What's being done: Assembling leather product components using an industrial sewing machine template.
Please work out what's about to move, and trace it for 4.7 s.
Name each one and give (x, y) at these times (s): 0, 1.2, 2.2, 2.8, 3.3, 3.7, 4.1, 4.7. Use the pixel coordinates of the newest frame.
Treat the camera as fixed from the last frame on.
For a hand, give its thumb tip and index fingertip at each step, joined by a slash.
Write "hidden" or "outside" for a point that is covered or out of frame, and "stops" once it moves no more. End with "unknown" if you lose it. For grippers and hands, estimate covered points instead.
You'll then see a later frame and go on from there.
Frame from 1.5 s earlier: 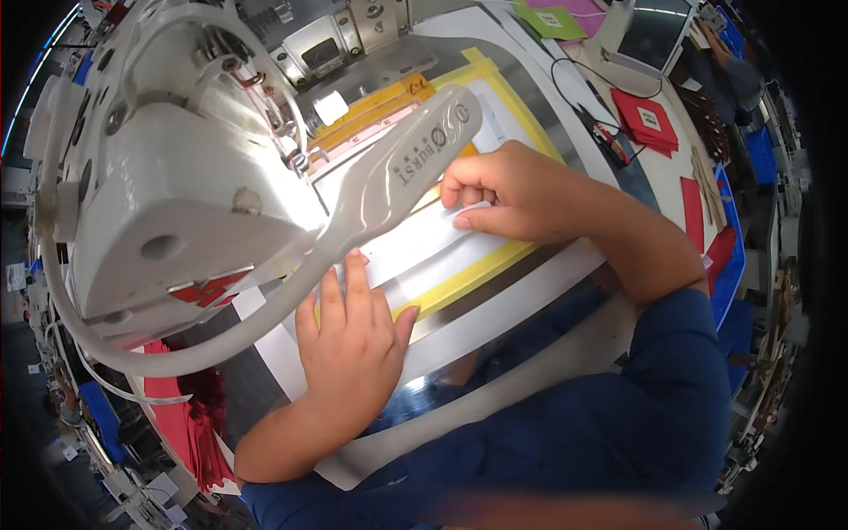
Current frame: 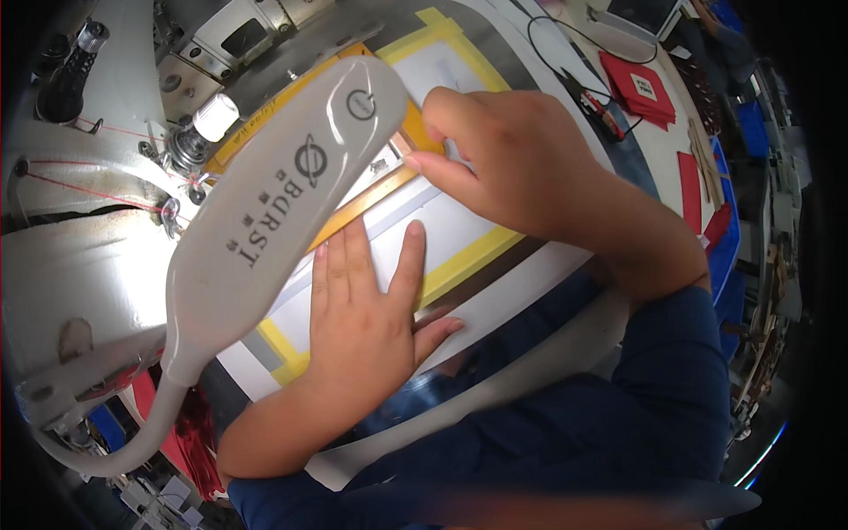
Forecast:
large red leather panel: hidden hidden hidden (147, 421) (152, 419) (153, 413) (152, 415) (153, 369)
white backing sheet: (368, 176) (280, 181) (299, 183) (296, 214) (295, 239) stops
left hand: (445, 322)/(416, 228) (457, 324)/(416, 222) (442, 326)/(394, 230) (194, 411)/(169, 402) (180, 434)/(165, 420) (176, 436)/(158, 419) (177, 438)/(159, 419) (226, 384)/(191, 361)
right hand: (423, 164)/(441, 132) (432, 154)/(458, 139) (407, 200)/(398, 179) (366, 224)/(353, 208) (418, 218)/(395, 196) (427, 243)/(389, 212) (430, 254)/(398, 224) (386, 338)/(362, 316)

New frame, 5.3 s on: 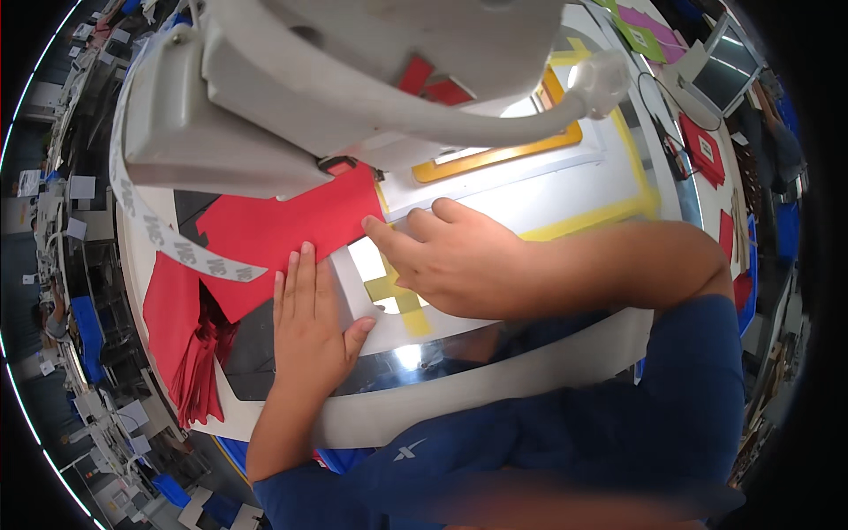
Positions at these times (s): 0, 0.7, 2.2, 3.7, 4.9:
large red leather panel: (285, 232) (489, 142) (500, 134) (527, 142) (473, 178)
small red leather piece with white label: (702, 148) (702, 148) (702, 148) (702, 148) (738, 158)
left hand: (372, 317)/(319, 260) (374, 267)/(327, 211) (440, 316)/(409, 234) (404, 289)/(366, 223) (479, 278)/(478, 211)
right hand: (423, 280)/(410, 251) (557, 215)/(563, 193) (598, 194)/(604, 181) (593, 210)/(601, 201) (742, 159)/(733, 129)

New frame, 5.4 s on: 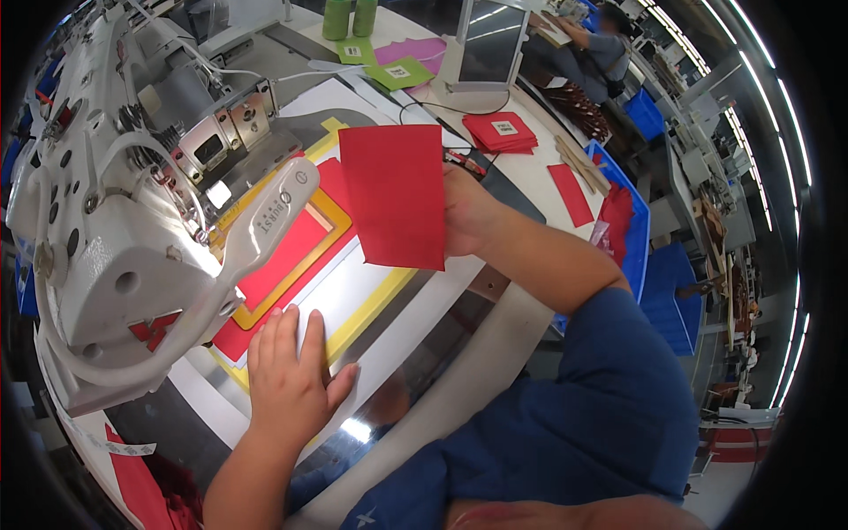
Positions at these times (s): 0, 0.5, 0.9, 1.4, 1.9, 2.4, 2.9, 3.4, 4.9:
small red leather piece with white label: (396, 195) (380, 183) (302, 254) (271, 272) (245, 288) (233, 302) (231, 303) (237, 297) (289, 263)
right hand: (404, 173)/(367, 165) (388, 173)/(351, 157) (310, 215)/(296, 218) (267, 252)/(254, 247) (259, 250)/(257, 247) (248, 268)/(244, 265) (242, 266)/(240, 262) (233, 258)/(230, 257) (260, 238)/(238, 226)

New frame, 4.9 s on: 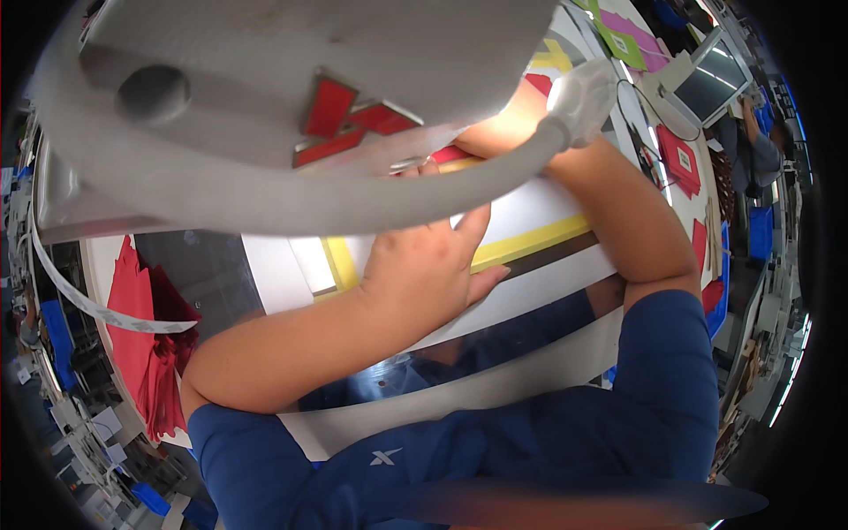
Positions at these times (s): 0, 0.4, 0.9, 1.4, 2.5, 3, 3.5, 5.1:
small red leather piece with white label: (448, 155) (438, 162) (425, 172) (412, 182) (463, 186) (454, 180) (476, 179) (460, 180)
left hand: (496, 272)/(484, 186) (489, 267)/(474, 181) (492, 280)/(482, 191) (491, 325)/(495, 240) (474, 320)/(465, 224) (460, 272)/(451, 187) (474, 188)/(488, 146) (455, 266)/(443, 187)
right hand: (434, 113)/(413, 88) (417, 134)/(400, 105) (421, 134)/(402, 110) (439, 168)/(413, 149) (522, 180)/(518, 152) (517, 192)/(517, 169) (521, 213)/(518, 193) (510, 198)/(511, 149)

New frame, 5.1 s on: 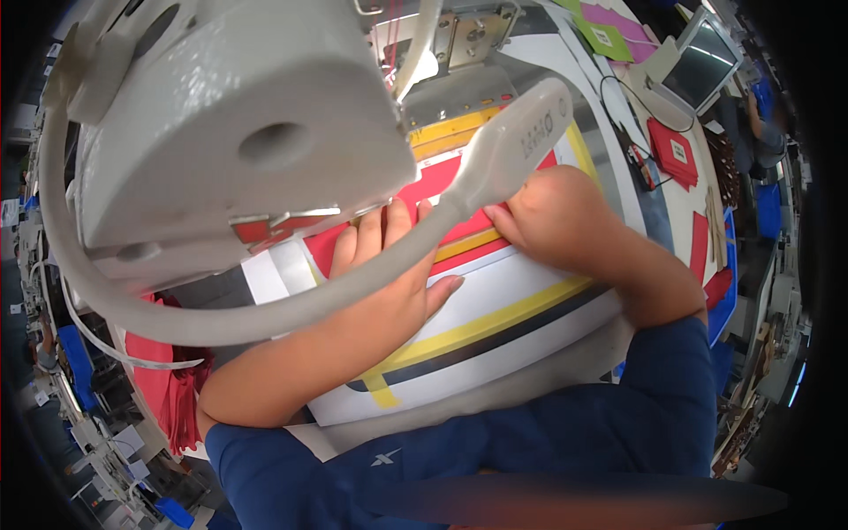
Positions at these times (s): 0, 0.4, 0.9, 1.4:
small red leather piece with white label: (444, 199) (432, 194) (437, 191) (399, 204)
left hand: (445, 281)/(426, 208) (444, 284)/(425, 210) (434, 290)/(419, 217) (405, 304)/(402, 227)
right hand: (495, 212)/(493, 163) (494, 211)/(492, 164) (480, 221)/(476, 171) (463, 227)/(444, 181)

